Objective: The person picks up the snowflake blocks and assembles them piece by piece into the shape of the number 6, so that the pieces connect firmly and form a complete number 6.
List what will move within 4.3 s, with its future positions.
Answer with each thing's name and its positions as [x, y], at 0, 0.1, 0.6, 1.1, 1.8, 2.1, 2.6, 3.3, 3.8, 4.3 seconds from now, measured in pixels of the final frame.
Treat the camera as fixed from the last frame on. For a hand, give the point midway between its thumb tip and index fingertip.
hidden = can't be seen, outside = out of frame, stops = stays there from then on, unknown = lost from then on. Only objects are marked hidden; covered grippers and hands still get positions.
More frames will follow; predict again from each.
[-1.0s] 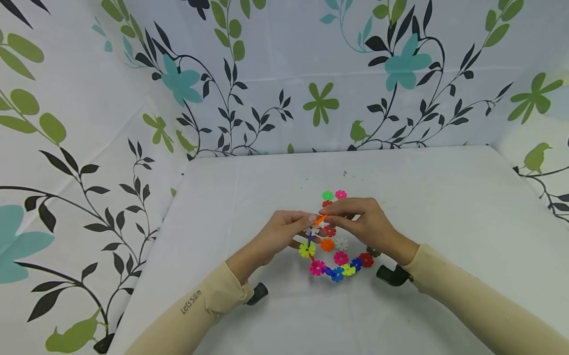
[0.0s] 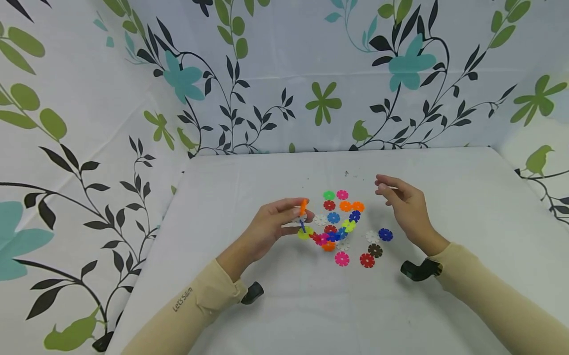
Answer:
multicolored snowflake block chain: [322, 238] [323, 238] [323, 242] [323, 242] [323, 240] [323, 239] [321, 240] [320, 241] [316, 245] [315, 252]
orange snowflake block: [304, 206] [303, 206] [296, 203] [295, 201] [298, 199] [299, 200] [302, 201] [311, 211] [317, 214] [318, 215]
white snowflake block: [373, 237] [373, 237] [373, 237] [373, 237] [372, 235] [371, 236] [373, 231] [358, 205] [336, 207] [330, 206]
left hand: [301, 207] [301, 205] [297, 201] [295, 200] [296, 199] [295, 200] [297, 203] [305, 212] [311, 216] [311, 217]
right hand: [374, 181] [376, 182] [371, 201] [366, 222] [365, 236] [365, 237] [367, 229] [356, 203] [336, 206] [329, 204]

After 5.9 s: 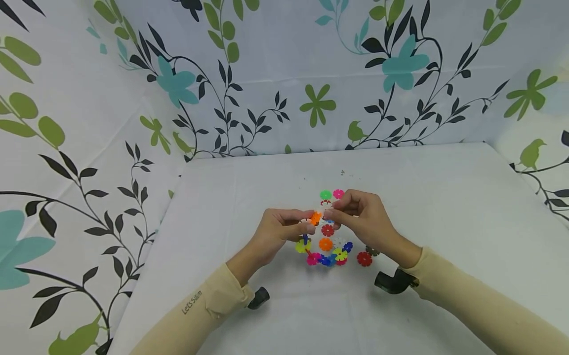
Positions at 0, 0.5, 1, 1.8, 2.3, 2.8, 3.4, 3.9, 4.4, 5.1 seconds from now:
multicolored snowflake block chain: [314, 258] [315, 262] [312, 263] [318, 250] [317, 250] [320, 251] [321, 254] [321, 261] [324, 264] [320, 273]
orange snowflake block: [316, 219] [315, 224] [300, 224] [289, 213] [285, 212] [287, 213] [293, 215] [299, 216] [302, 219] [303, 223]
white snowflake block: [324, 213] [320, 216] [308, 214] [290, 201] [287, 200] [290, 200] [296, 203] [304, 207] [308, 207] [311, 213]
dark blue snowflake block: [381, 233] [381, 233] [381, 233] [381, 233] [381, 233] [381, 232] [362, 221] [334, 209] [324, 204] [320, 207]
left hand: [310, 220] [314, 221] [304, 214] [286, 203] [283, 201] [286, 202] [293, 205] [298, 206] [302, 207] [305, 209]
right hand: [324, 213] [322, 219] [328, 208] [375, 198] [372, 224] [375, 232] [361, 219] [334, 209] [324, 204] [323, 210]

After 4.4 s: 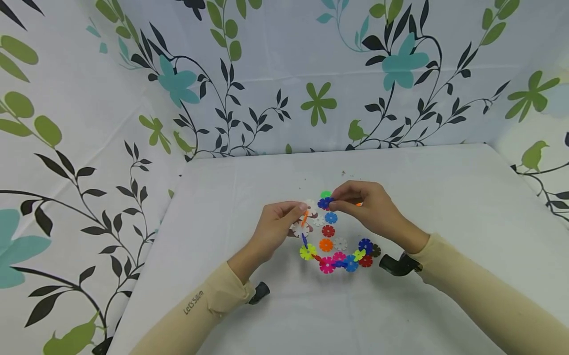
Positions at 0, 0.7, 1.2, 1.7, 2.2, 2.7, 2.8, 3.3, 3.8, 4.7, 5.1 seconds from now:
multicolored snowflake block chain: [326, 264] [323, 274] [322, 276] [318, 252] [316, 247] [308, 248] [308, 248] [308, 249] [307, 247] [310, 240] [309, 241]
orange snowflake block: [304, 219] [305, 222] [307, 225] [299, 223] [295, 224] [279, 217] [279, 218] [281, 219] [282, 220] hidden hidden
white snowflake block: [310, 207] [313, 212] [316, 214] [297, 211] [291, 213] [279, 205] [279, 205] hidden hidden hidden [298, 209]
dark blue snowflake block: [326, 203] [323, 206] [321, 211] [304, 205] [298, 205] [283, 201] [283, 201] [286, 200] [290, 201] [306, 203] [311, 206]
brown snowflake block: [375, 250] [375, 250] [375, 250] [375, 250] [375, 250] [375, 250] [375, 250] [374, 249] [371, 239] [340, 204] [331, 203]
left hand: [304, 207] [307, 209] [309, 211] [295, 208] [289, 208] [280, 202] [281, 200] [285, 197] [289, 198] [303, 203] [309, 206]
right hand: [326, 204] [325, 209] [324, 212] [340, 205] [363, 205] [369, 235] [369, 240] [368, 249] [369, 237] [341, 204] [332, 203]

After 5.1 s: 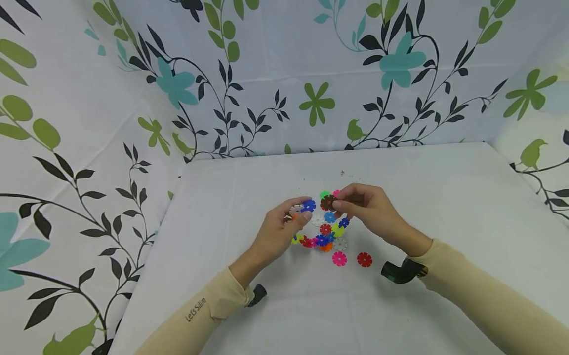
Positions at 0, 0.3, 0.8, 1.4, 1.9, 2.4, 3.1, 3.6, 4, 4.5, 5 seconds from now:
multicolored snowflake block chain: [308, 242] [308, 243] [306, 247] [306, 247] [301, 251] [302, 253] [300, 258] [294, 262] [293, 261] [293, 260] [301, 259]
orange snowflake block: hidden hidden hidden hidden hidden [286, 237] [279, 232] [273, 237] [273, 238] [273, 235] [282, 234]
dark blue snowflake block: [309, 206] [309, 207] [311, 208] [310, 211] [308, 214] [298, 215] [281, 212] [278, 215] [277, 216] [277, 214] [288, 213]
brown snowflake block: [328, 203] [325, 203] [323, 204] [320, 206] [317, 209] [304, 208] [288, 201] [286, 204] [286, 206] [286, 203] [296, 202]
red snowflake block: [365, 259] [365, 259] [365, 259] [365, 259] [365, 259] [365, 259] [365, 259] [365, 259] [364, 259] [366, 259] [337, 233]
left hand: [307, 206] [307, 208] [309, 209] [309, 211] [308, 213] [299, 209] [284, 202] [281, 203] [281, 205] [281, 203] [292, 202]
right hand: [330, 203] [325, 203] [323, 205] [321, 208] [318, 212] [330, 203] [356, 211] [360, 247] [359, 258] [360, 259] [336, 234]

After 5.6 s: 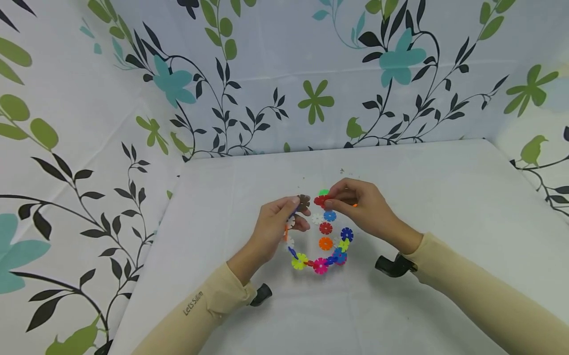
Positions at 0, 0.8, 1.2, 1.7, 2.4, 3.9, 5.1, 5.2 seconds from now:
multicolored snowflake block chain: [303, 262] [303, 265] [302, 269] [298, 270] [298, 255] [298, 238] [300, 253] [300, 254]
orange snowflake block: [286, 235] [288, 238] [288, 240] [286, 243] [275, 239] [275, 231] [280, 236] [281, 236]
dark blue snowflake block: [293, 213] [296, 218] [296, 219] [296, 224] [282, 221] [275, 217] hidden hidden
brown snowflake block: [303, 202] [306, 206] [308, 207] [307, 214] hidden hidden hidden hidden
red snowflake block: [322, 201] [316, 202] [316, 205] [316, 213] [296, 204] [286, 198] [297, 198] [299, 201]
orange snowflake block: [353, 204] [353, 204] [353, 204] [353, 204] [353, 204] [358, 215] [337, 194] [333, 197]
left hand: [299, 201] [302, 205] [305, 205] [304, 208] [293, 204] [280, 198] [291, 200] [293, 202]
right hand: [322, 202] [317, 207] [316, 210] [316, 215] [353, 185] [354, 217] [331, 193] [327, 196]

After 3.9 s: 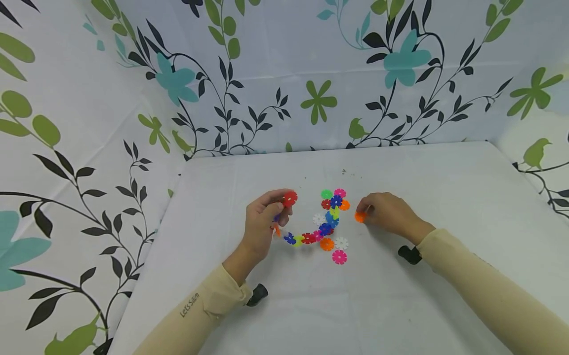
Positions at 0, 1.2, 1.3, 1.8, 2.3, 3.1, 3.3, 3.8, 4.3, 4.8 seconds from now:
multicolored snowflake block chain: [300, 239] [302, 254] [302, 255] [301, 256] [301, 258] [307, 261] [304, 262] [301, 263] stops
orange snowflake block: [277, 232] [282, 237] [283, 237] [285, 240] [285, 241] [291, 245] [288, 248] [282, 247] [279, 246] [276, 247]
red snowflake block: [290, 198] [299, 199] [302, 202] [309, 206] [309, 208] [313, 210] [309, 211] [300, 212] [293, 213] hidden
orange snowflake block: [361, 216] [341, 195] [336, 198] [324, 206] [322, 205] [322, 208] [321, 212] [310, 210] [301, 205] [297, 206]
left hand: [282, 198] [294, 201] [296, 202] [302, 207] [304, 210] [310, 210] [311, 210] [303, 208] [294, 205] [289, 205]
right hand: [356, 218] [334, 194] [330, 197] [320, 205] [318, 204] [319, 207] [318, 209] [332, 195] [348, 218] [339, 240]

